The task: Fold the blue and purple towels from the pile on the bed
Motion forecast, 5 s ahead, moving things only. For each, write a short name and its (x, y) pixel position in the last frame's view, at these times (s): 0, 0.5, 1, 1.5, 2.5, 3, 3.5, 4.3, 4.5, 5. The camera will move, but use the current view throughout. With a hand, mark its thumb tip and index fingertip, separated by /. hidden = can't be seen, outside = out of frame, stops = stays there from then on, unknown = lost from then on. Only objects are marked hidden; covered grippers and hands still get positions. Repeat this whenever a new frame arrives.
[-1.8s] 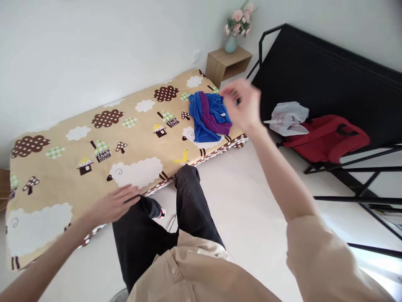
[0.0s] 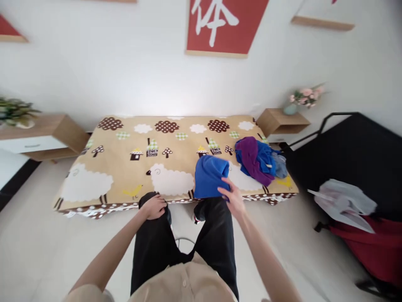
blue towel: (210, 176) (208, 213) (206, 210) (200, 209) (174, 246) (140, 206) (157, 181) (172, 169) (170, 161) (175, 172)
left hand: (164, 210)/(166, 211) (207, 260)/(200, 235) (200, 252)/(210, 252) (175, 244)/(179, 242) unknown
right hand: (218, 189)/(221, 180) (214, 246)/(218, 236) (202, 259)/(209, 245) (206, 246)/(200, 244) (210, 229)/(205, 227) (229, 204)/(225, 201) (242, 182)/(241, 183) (237, 164)/(236, 164) (235, 159)/(234, 158) (234, 165)/(233, 163)

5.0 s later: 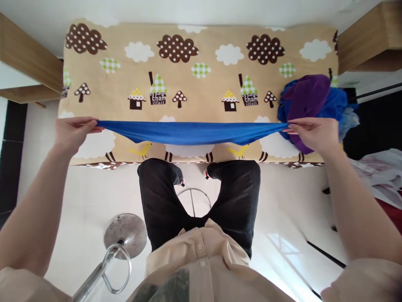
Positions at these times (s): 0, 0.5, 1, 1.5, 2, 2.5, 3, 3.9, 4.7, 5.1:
blue towel: (192, 133) (185, 95) (186, 111) (188, 120) (187, 125) (185, 123) (183, 125) (181, 125) (191, 124) (192, 125)
left hand: (100, 122)/(95, 120) (86, 76)/(81, 78) (128, 131)/(126, 131) (136, 143)/(141, 144) (134, 153)/(139, 151) (170, 135)/(172, 127) (169, 137)/(171, 125) (169, 139)/(171, 126) (170, 137)/(172, 127) (161, 120)/(157, 112)
right hand: (287, 127)/(286, 124) (287, 80)/(286, 77) (247, 129)/(244, 129) (243, 138)/(241, 138) (245, 149)/(240, 149) (201, 133)/(199, 125) (217, 124)/(219, 115) (216, 114)/(218, 105) (204, 137)/(205, 127) (205, 138)/(205, 127)

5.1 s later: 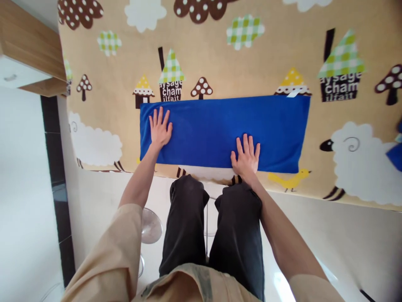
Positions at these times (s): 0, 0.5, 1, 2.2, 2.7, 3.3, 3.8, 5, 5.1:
blue towel: (217, 133) (217, 130) (212, 131) (207, 135) (207, 135) (207, 135) (204, 132) (212, 133) (215, 138)
left hand: (173, 124)/(169, 111) (158, 114)/(151, 102) (155, 129)/(147, 119) unknown
right hand: (234, 153)/(237, 137) (253, 135)/(261, 120) (282, 129)/(295, 112) (282, 258)/(290, 236) (254, 223)/(257, 210) (215, 115)/(214, 105) (205, 94)/(212, 100) (242, 62)/(244, 52) (264, 38)/(277, 31)

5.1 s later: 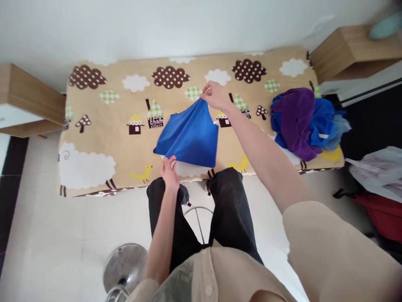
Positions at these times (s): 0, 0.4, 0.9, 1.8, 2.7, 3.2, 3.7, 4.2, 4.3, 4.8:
blue towel: (190, 137) (176, 132) (181, 147) (187, 120) (188, 140) (189, 142) (188, 145) (189, 143) (189, 144) (189, 139)
left hand: (165, 157)/(169, 159) (102, 108)/(112, 120) (92, 122)/(102, 131) (134, 98)/(132, 104) (167, 166)/(166, 168) (168, 164)/(166, 167) (167, 126)/(165, 130) unknown
right hand: (199, 97)/(202, 95) (223, 97)/(227, 100) (246, 132)/(250, 125) (236, 98)/(237, 99) (213, 161)/(217, 160) (211, 159)/(216, 158) (203, 123)/(207, 125) (204, 114)/(206, 117) (204, 114)/(206, 117) (199, 114)/(200, 110)

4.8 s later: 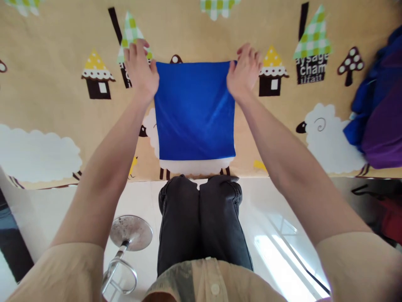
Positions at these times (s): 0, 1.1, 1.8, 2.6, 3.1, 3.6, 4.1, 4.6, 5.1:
blue towel: (195, 110) (192, 112) (192, 112) (192, 115) (192, 114) (194, 118) (194, 119) (194, 116) (195, 121)
left hand: (162, 65)/(155, 52) (179, 163)/(186, 149) (159, 173)/(159, 167) (169, 157)/(166, 153) (165, 166)/(166, 154) (162, 168)/(165, 159) (163, 162)/(170, 159) (162, 155)/(167, 151) (164, 154)/(164, 150)
right hand: (220, 60)/(224, 50) (209, 161)/(199, 148) (238, 170)/(235, 161) (226, 156)/(224, 147) (225, 165)/(222, 151) (227, 165)/(226, 153) (229, 157)/(229, 154) (231, 153)/(228, 150) (231, 152)/(233, 153)

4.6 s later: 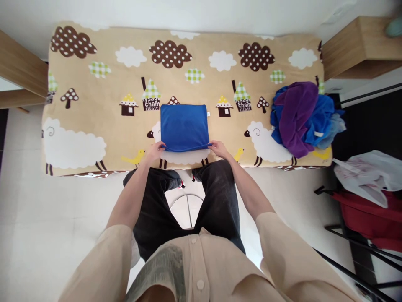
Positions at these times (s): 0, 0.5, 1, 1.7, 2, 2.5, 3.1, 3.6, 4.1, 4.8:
left hand: (164, 148)/(166, 147) (164, 149)/(164, 148) (165, 152)/(165, 151) (165, 150)/(165, 148) (172, 154)/(174, 153) (171, 156)/(177, 151) (166, 154)/(172, 149) (166, 151)/(171, 148) (166, 146)/(167, 143) unknown

